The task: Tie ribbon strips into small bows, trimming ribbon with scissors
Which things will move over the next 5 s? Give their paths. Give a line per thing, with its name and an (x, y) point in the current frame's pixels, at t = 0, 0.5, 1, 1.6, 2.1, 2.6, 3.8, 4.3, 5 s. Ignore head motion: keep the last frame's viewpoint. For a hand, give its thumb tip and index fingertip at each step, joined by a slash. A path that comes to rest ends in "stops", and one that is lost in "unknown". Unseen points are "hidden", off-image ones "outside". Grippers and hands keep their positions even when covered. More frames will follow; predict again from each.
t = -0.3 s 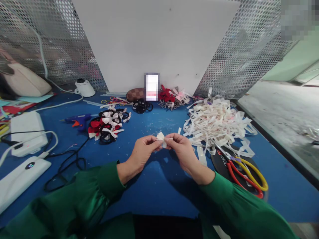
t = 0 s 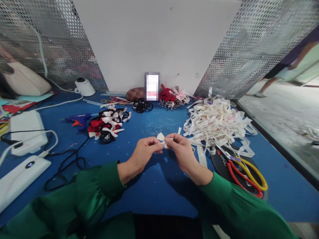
small white ribbon bow: (161, 139) (162, 137) (161, 139) (159, 141) (158, 140) (153, 174) hidden hidden hidden
white ribbon strip: hidden hidden hidden hidden hidden (179, 144) (181, 147) (179, 147) (165, 83)
left hand: (167, 145)/(163, 149) (161, 135)/(159, 140) (165, 139)/(162, 142) (165, 140)/(162, 144) (164, 140)/(160, 145) (150, 127)/(156, 133) (166, 144)/(164, 142) (165, 144)/(165, 143) (160, 86)/(168, 100)
right hand: (164, 139)/(166, 141) (166, 136)/(166, 138) (164, 139)/(164, 140) (165, 137)/(166, 140) (164, 137)/(165, 140) (158, 166)/(161, 167) (162, 189)/(159, 183) (189, 155)/(186, 157) (169, 79)/(172, 93)

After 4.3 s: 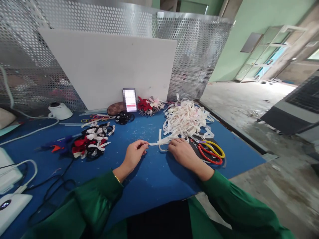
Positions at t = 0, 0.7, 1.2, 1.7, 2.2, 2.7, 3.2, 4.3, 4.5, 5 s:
white ribbon strip: (159, 143) (135, 100) (140, 103) (131, 104) (139, 103) (125, 101) (116, 96) (126, 110) (131, 109) (141, 110)
left hand: (149, 144)/(149, 144) (133, 101)/(141, 109) (136, 107)/(137, 112) (134, 105)/(137, 107) (141, 113)/(144, 116) (128, 104)/(131, 94) (118, 97)/(113, 84) (129, 105)/(127, 94) (135, 111)/(135, 99) (140, 122)/(147, 108)
right hand: (170, 149)/(169, 151) (138, 96)/(143, 104) (146, 96)/(147, 102) (137, 107)/(131, 107) (146, 98)/(144, 103) (137, 108)/(138, 114) (134, 108)/(134, 104) (134, 114)/(126, 119) (138, 108)/(129, 112) (138, 106)/(136, 107)

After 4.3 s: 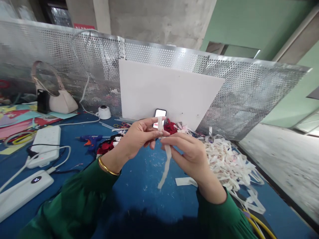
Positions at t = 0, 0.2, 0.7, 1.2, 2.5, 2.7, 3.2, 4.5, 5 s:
white ribbon strip: (164, 138) (169, 139) (178, 143) (178, 143) (155, 125) (156, 126) (158, 128) (167, 132) (171, 134)
left hand: (166, 132)/(166, 118) (170, 139)/(172, 125) (171, 154)/(181, 139) (175, 157)/(182, 144) (159, 122)/(159, 111) (161, 124)/(160, 112) (166, 129)/(164, 118) (169, 142)/(171, 129) (165, 144)/(174, 134)
right hand: (169, 143)/(159, 145) (174, 138)/(164, 139) (174, 134)/(172, 135) (174, 131)/(174, 136) (160, 137)/(160, 135) (159, 140)/(160, 137) (162, 142)/(160, 135) (169, 135)/(165, 137) (170, 138)/(177, 124)

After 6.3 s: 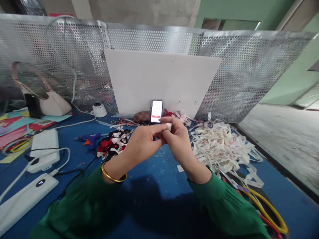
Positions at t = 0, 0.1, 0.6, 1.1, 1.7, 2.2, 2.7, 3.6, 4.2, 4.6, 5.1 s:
white ribbon strip: (168, 127) (168, 127) (164, 126) (163, 124) (159, 119) (164, 120) (164, 126) (155, 121) (159, 122) (161, 122) (162, 125)
left hand: (164, 139)/(172, 132) (166, 139)/(173, 130) (168, 134)/(171, 118) (168, 131)/(168, 115) (164, 125)/(164, 114) (162, 132)/(169, 126) (161, 127)/(170, 117) (158, 116)/(162, 112) (161, 118)/(163, 113) (163, 119)/(166, 117) (164, 121)/(168, 119)
right hand: (162, 132)/(160, 121) (162, 131)/(160, 120) (167, 122)/(162, 124) (164, 121)/(164, 122) (171, 125)/(168, 130) (162, 130)/(156, 133) (178, 123)/(172, 120) (159, 126)/(161, 131) (167, 120)/(167, 124) (171, 119)/(170, 124) (169, 122)/(170, 128)

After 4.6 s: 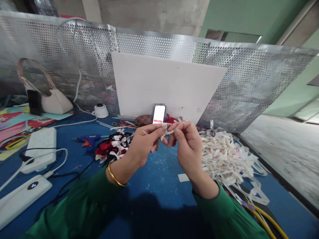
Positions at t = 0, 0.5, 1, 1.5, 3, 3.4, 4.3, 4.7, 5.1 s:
white ribbon strip: (166, 129) (167, 131) (166, 130) (164, 129) (178, 129) (162, 137) (169, 136) (165, 128) (156, 119)
left hand: (168, 125)/(172, 123) (170, 128)/(173, 126) (169, 126)/(173, 129) (162, 116)/(171, 122) (162, 122)/(162, 116) (168, 129)/(169, 120) (172, 135)/(176, 135) (168, 130)/(170, 123) (159, 120)/(160, 112)
right hand: (177, 126)/(176, 132) (175, 130)/(176, 136) (174, 125)/(175, 132) (175, 125)/(175, 127) (187, 119)/(184, 125) (165, 136)/(162, 130) (176, 127)/(172, 128) (171, 129)/(167, 128) (160, 134)/(158, 132)

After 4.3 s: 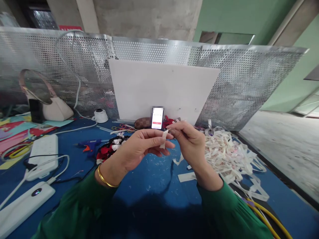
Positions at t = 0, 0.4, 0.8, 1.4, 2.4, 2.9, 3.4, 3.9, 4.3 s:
white ribbon strip: (165, 137) (161, 130) (152, 122) (154, 123) (165, 138) (173, 140) (173, 141) (163, 140) (166, 135)
left hand: (168, 137)/(172, 136) (163, 132)/(166, 125) (155, 123)/(156, 115) (155, 123)/(154, 112) (163, 134)/(164, 121) (167, 143)/(173, 130) (167, 139)/(174, 132) (164, 134)/(166, 123) (168, 140)/(171, 126)
right hand: (172, 129)/(168, 130) (167, 131)/(164, 130) (157, 136)/(155, 134) (160, 135)/(158, 136) (165, 137)/(163, 134) (174, 131)/(170, 134) (171, 130)/(171, 132) (177, 142)/(172, 144) (167, 131)/(163, 127)

